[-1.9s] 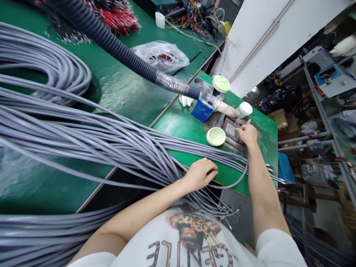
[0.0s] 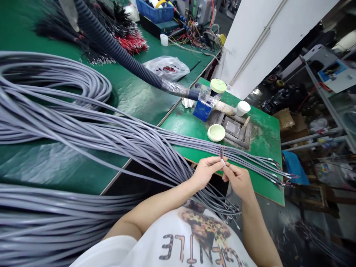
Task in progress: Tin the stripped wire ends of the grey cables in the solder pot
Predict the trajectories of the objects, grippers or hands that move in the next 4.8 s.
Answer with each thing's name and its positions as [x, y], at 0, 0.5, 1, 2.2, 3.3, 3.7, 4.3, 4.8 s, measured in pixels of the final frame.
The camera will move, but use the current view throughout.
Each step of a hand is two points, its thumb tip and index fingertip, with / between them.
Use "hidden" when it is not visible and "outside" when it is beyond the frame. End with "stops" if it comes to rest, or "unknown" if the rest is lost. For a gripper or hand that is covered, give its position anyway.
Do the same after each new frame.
grey cable with stripped wire ends: [228, 185] [228, 186] [226, 185] [263, 157] [245, 155] [258, 149] [254, 143] [261, 147]
left hand: [224, 163]/[227, 161] [228, 169]/[228, 169] [223, 165]/[223, 162] [207, 152]/[209, 151] stops
right hand: [226, 168]/[224, 175] [228, 154]/[225, 158] [222, 154]/[222, 156] [239, 129]/[235, 127] [224, 123]/[223, 126] [239, 119]/[238, 120] [245, 117]/[243, 118] [248, 120]/[245, 121]

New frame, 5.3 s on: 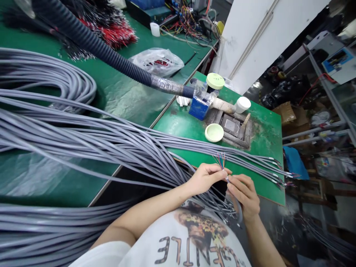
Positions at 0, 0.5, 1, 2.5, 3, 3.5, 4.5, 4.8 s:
grey cable with stripped wire ends: [236, 202] [233, 205] [235, 209] [237, 210] [236, 209] [235, 210] [233, 206] [232, 207]
left hand: [228, 173]/[230, 179] [232, 182]/[230, 190] [231, 184]/[229, 189] [235, 185]/[232, 189] [230, 170]/[225, 170] [222, 163]/[220, 162] [224, 168]/[219, 169] [223, 169]/[219, 170]
right hand: [230, 191]/[229, 187] [228, 192]/[225, 199] [228, 193]/[223, 201] [232, 191]/[224, 201] [230, 191]/[224, 200] [231, 191]/[223, 200] [227, 188]/[222, 196] [226, 186]/[219, 187]

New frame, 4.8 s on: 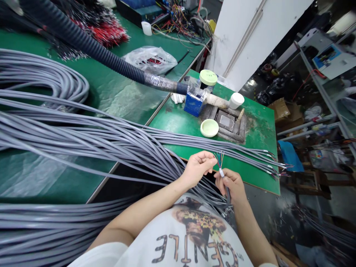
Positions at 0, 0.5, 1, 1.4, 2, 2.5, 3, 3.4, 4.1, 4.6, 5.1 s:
grey cable with stripped wire ends: [228, 194] [226, 181] [226, 174] [224, 175] [225, 176] [227, 172] [234, 164] [234, 163] [244, 154] [242, 154] [241, 159]
left hand: [218, 160]/[214, 161] [213, 155]/[211, 158] [207, 145]/[205, 147] [205, 146]/[204, 147] [206, 145]/[204, 147] [207, 147]/[206, 146] [203, 152]/[205, 147] [203, 152]/[205, 148] [203, 150]/[204, 147] [203, 150]/[204, 147] [208, 153]/[211, 150]
right hand: [222, 176]/[215, 178] [217, 155]/[217, 159] [208, 150]/[214, 158] [206, 150]/[213, 158] [206, 151]/[212, 158] [211, 139]/[215, 145] [210, 125]/[215, 130] [210, 126]/[213, 130] [231, 118]/[235, 124] [230, 120]/[233, 124] unknown

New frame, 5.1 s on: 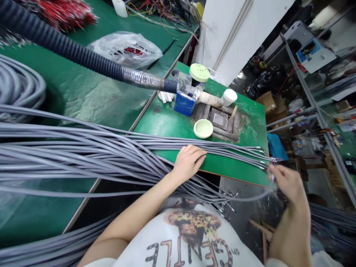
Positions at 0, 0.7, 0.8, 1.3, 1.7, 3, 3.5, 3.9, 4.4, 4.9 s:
grey cable with stripped wire ends: [237, 159] [235, 172] [238, 182] [214, 182] [217, 195] [217, 196] [213, 178] [213, 177] [222, 195] [225, 196]
left hand: [205, 157]/[207, 154] [218, 178]/[217, 178] [217, 185]/[216, 186] [214, 170]/[211, 169] [216, 182]/[213, 181] [212, 167]/[213, 165] [208, 160]/[207, 159] [208, 159]/[206, 159] [210, 166]/[211, 165] [215, 169]/[214, 169]

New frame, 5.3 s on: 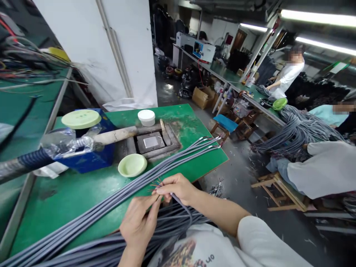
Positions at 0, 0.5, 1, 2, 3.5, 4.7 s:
grey cable with stripped wire ends: [184, 207] [184, 209] [181, 192] [175, 169] [175, 166] [182, 150]
left hand: [160, 202]/[159, 197] [148, 195]/[145, 194] [119, 201]/[122, 201] [124, 204]/[125, 200] stops
right hand: [155, 192]/[157, 195] [153, 193]/[153, 196] [145, 177]/[150, 180] [129, 157]/[135, 157] [132, 156]/[138, 157] [155, 136]/[158, 136]

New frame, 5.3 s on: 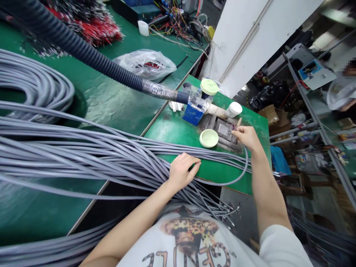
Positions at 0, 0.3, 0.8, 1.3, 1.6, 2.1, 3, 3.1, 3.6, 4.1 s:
grey cable with stripped wire ends: [245, 167] [239, 198] [239, 206] [228, 204] [223, 208] [215, 206] [212, 198] [214, 200] [215, 202] [214, 199]
left hand: [199, 164]/[201, 163] [217, 165]/[215, 157] [219, 168]/[219, 167] [221, 175]/[223, 174] [223, 187]/[224, 194] [215, 186]/[217, 191] [203, 171]/[207, 171] [204, 169]/[207, 171] [210, 176]/[213, 178] [202, 166]/[206, 166]
right hand: [232, 132]/[236, 138] [222, 159]/[222, 164] [231, 180]/[222, 171] [227, 183]/[224, 172] [221, 176]/[219, 179] [223, 173]/[222, 177] [217, 182]/[212, 176] [213, 187]/[203, 185] [210, 161]/[210, 163] [210, 180]/[204, 177]

